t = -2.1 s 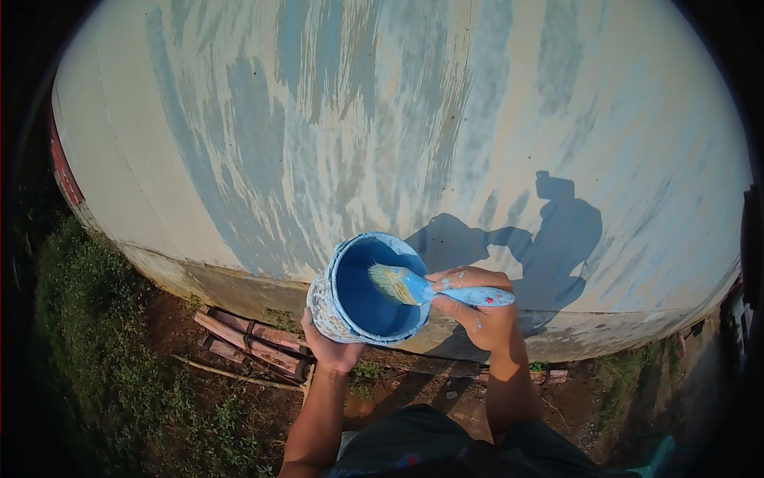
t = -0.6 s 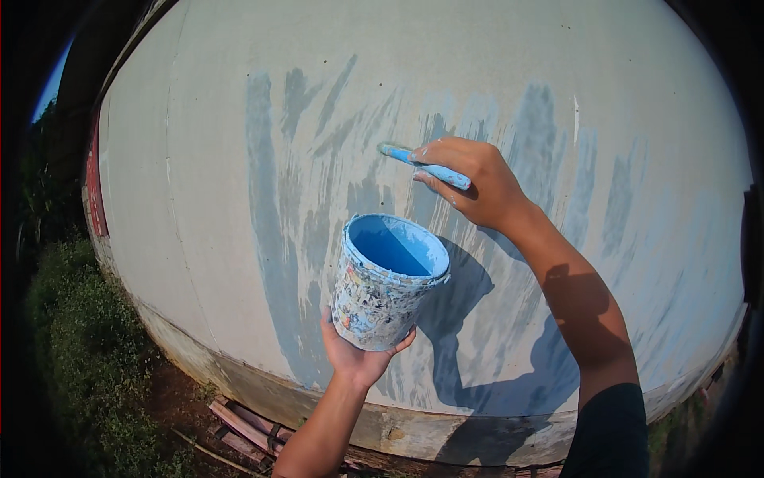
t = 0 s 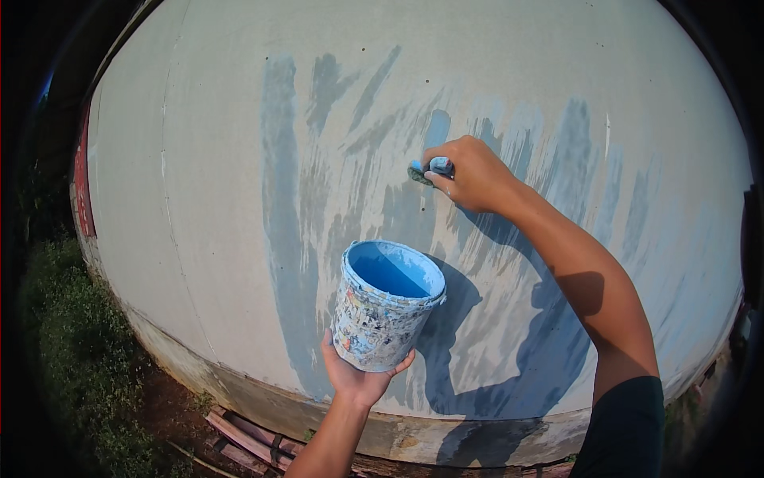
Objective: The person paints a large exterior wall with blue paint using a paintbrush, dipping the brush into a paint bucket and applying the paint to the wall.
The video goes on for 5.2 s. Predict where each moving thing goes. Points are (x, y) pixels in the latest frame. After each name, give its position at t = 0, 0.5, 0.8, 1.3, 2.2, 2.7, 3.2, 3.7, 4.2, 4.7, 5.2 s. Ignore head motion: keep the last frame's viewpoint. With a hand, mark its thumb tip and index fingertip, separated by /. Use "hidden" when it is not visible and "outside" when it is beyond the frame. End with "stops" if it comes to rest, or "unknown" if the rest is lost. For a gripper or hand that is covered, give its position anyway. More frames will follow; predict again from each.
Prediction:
paint-splattered bucket: (386, 306) (384, 315) (383, 317) (377, 319) (366, 323) (365, 325) (361, 330) (365, 336) (361, 334) (363, 343) (365, 351)
blue-handled paintbrush: (431, 168) (448, 248) (466, 120) (431, 141) (463, 87) (404, 109) (386, 167) (416, 220) (456, 124) (468, 122) (427, 314)
left hand: (329, 330)/(371, 307) (324, 333)/(369, 315) (323, 333)/(369, 317) (318, 336)/(365, 319) (312, 342)/(356, 322) (306, 343)/(354, 324) (307, 352)/(352, 330) stops
right hand: (433, 177)/(428, 168) (458, 254)/(449, 243) (466, 142)/(458, 131) (430, 146)/(430, 143) (463, 102)/(460, 91) (408, 116)/(406, 113) (385, 175)/(384, 171) (427, 229)/(415, 227) (465, 135)/(455, 129) (470, 142)/(466, 134) (439, 322)/(430, 314)

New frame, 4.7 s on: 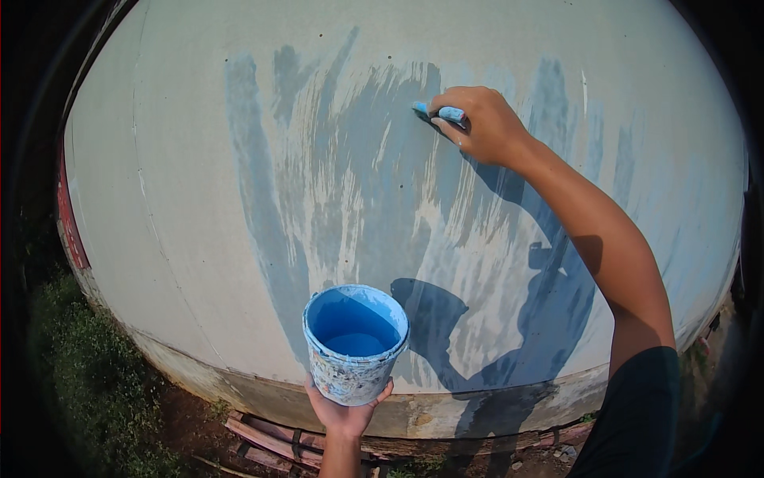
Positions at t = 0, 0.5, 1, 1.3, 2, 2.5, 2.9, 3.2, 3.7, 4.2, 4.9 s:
paint-splattered bucket: (358, 347) (361, 353) (421, 350) (468, 339) (501, 341) (504, 313) (512, 281) (512, 276) (520, 228) (494, 195) (461, 217)
blue-handled paintbrush: (438, 115) (415, 308) (525, 272) (554, 302) (565, 340) (579, 292) (602, 236) (598, 221) (582, 129) (546, 105) (561, 189)
right hand: (442, 138)/(436, 128) (428, 315)/(418, 309) (522, 283)/(520, 267) (557, 316)/(552, 304) (571, 350)/(562, 345) (586, 304)/(574, 296) (607, 248)/(597, 235) (604, 237)/(594, 223) (583, 143)/(577, 129) (555, 115)/(546, 105) (569, 199)/(560, 193)

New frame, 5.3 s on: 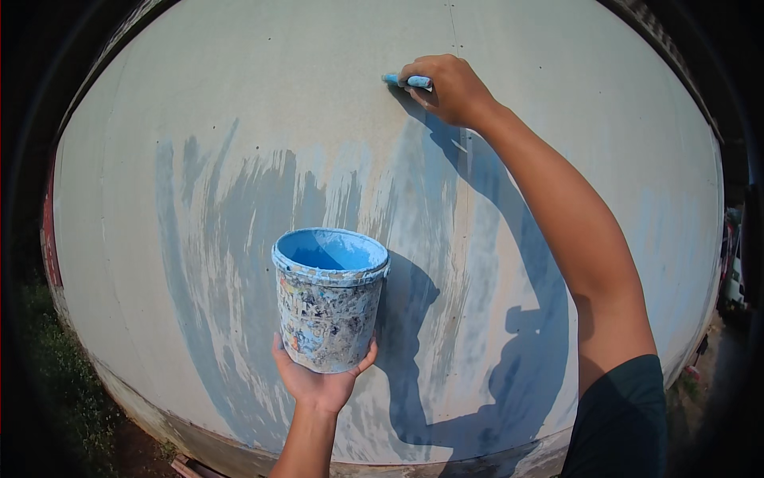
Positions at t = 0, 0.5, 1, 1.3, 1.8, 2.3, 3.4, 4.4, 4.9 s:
paint-splattered bucket: (330, 299) (332, 300) (320, 303) (320, 301) (309, 304) (315, 301) (326, 304) stops
blue-handled paintbrush: (406, 82) (416, 126) (382, 186) (388, 88) (391, 123) (372, 182) (398, 81) (407, 232) (418, 115)
left hand: (281, 331)/(323, 301) (279, 329)/(326, 302) (270, 334)/(309, 306) (269, 334)/(312, 306) (263, 339)/(302, 307) (266, 337)/(307, 306) (273, 336)/(315, 309) (269, 341)/(316, 312) unknown
right hand: (413, 100)/(402, 90) (420, 133)/(418, 123) (389, 192)/(384, 188) (392, 99)/(385, 89) (392, 122)/(390, 118) (378, 187)/(371, 181) (411, 95)/(397, 83) (421, 237)/(406, 226) (433, 135)/(417, 121)

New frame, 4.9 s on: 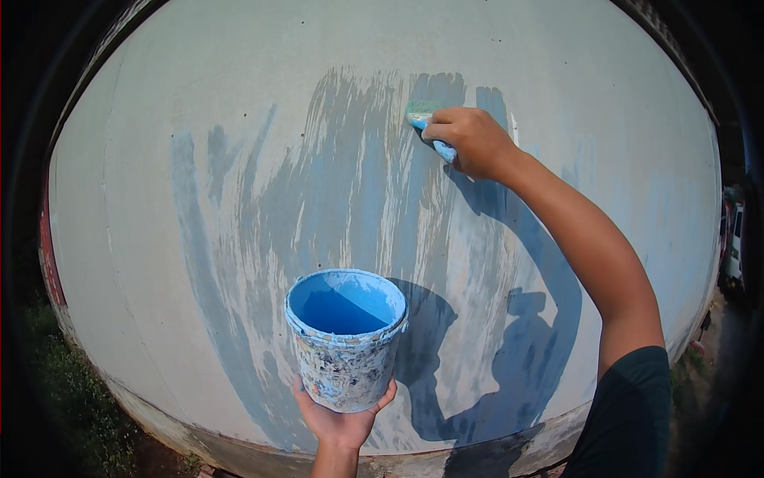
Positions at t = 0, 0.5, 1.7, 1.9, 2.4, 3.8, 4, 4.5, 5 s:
blue-handled paintbrush: (431, 131) (455, 131) (426, 128) (424, 193) (437, 191) (433, 100) (421, 249) (427, 220) (419, 203)
right hand: (448, 153)/(430, 139) (464, 156)/(454, 145) (433, 158)/(422, 152) (437, 208)/(422, 201) (453, 211)/(437, 199) (439, 127)/(425, 117) (438, 258)/(422, 252) (437, 231)/(426, 227) (429, 212)/(416, 207)

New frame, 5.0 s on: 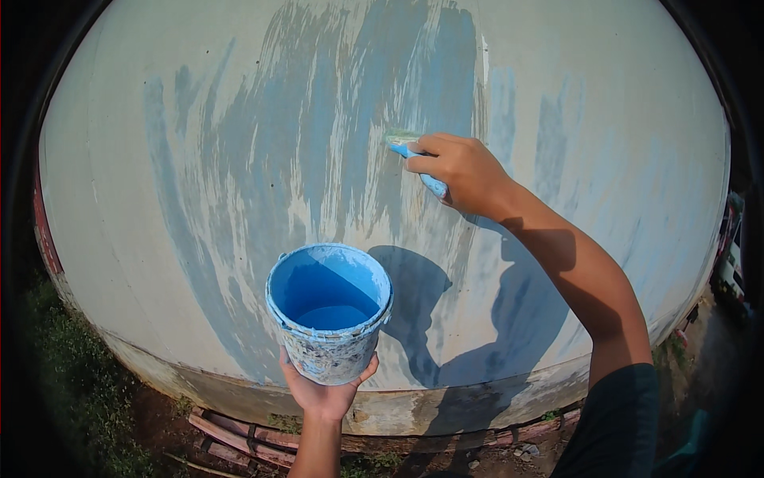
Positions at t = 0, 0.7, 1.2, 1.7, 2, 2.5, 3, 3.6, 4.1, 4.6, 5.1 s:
paint-splattered bucket: (330, 312) (321, 333) (290, 377) (257, 389) (256, 388) (260, 374) (266, 370) (267, 358) (251, 304) (250, 218) (235, 206)
blue-handled paintbrush: (415, 163) (416, 246) (321, 335) (264, 374) (269, 375) (285, 361) (274, 362) (259, 357) (235, 293) (231, 93) (271, 89)
left hand: (283, 345)/(335, 315) (276, 351)/(304, 326) (230, 387)/(254, 364) (201, 397)/(224, 373) (202, 396)/(225, 372) (210, 389)/(234, 369) (215, 383)/(241, 364) (218, 372)/(250, 354) (201, 325)/(241, 304) (202, 246)/(242, 221) (193, 237)/(233, 211)
right hand: (425, 173)/(412, 167) (415, 259)/(414, 247) (323, 336)/(323, 325) (262, 376)/(262, 365) (266, 380)/(267, 369) (292, 366)/(293, 355) (281, 374)/(276, 359) (263, 373)/(256, 360) (249, 310)/(235, 295) (229, 111)/(227, 92) (284, 99)/(269, 91)

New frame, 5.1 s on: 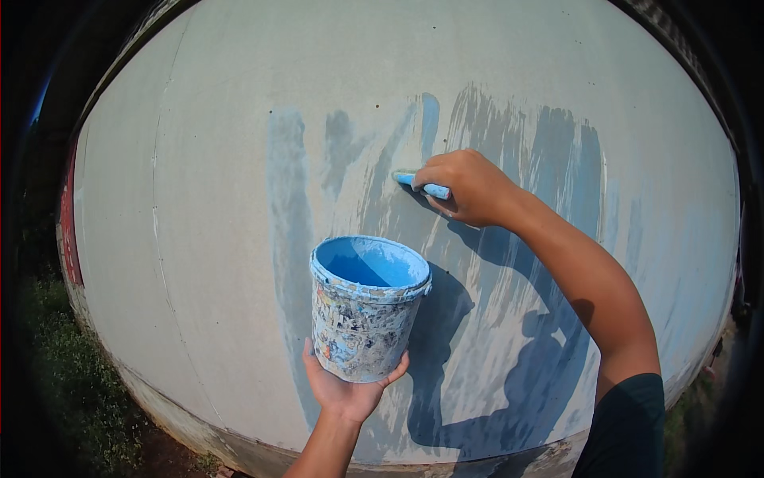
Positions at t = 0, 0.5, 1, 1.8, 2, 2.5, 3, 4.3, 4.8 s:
blue-handled paintbrush: (420, 184) (439, 107) (423, 98) (439, 87) (447, 218) (501, 102) (440, 122) (454, 90) (438, 203)
right hand: (435, 199)/(418, 185) (448, 116)/(438, 110) (428, 109)/(422, 100) (448, 99)/(434, 88) (465, 243)/(447, 229) (507, 114)/(499, 101) (445, 130)/(434, 121) (463, 97)/(453, 87) (450, 208)/(439, 203)

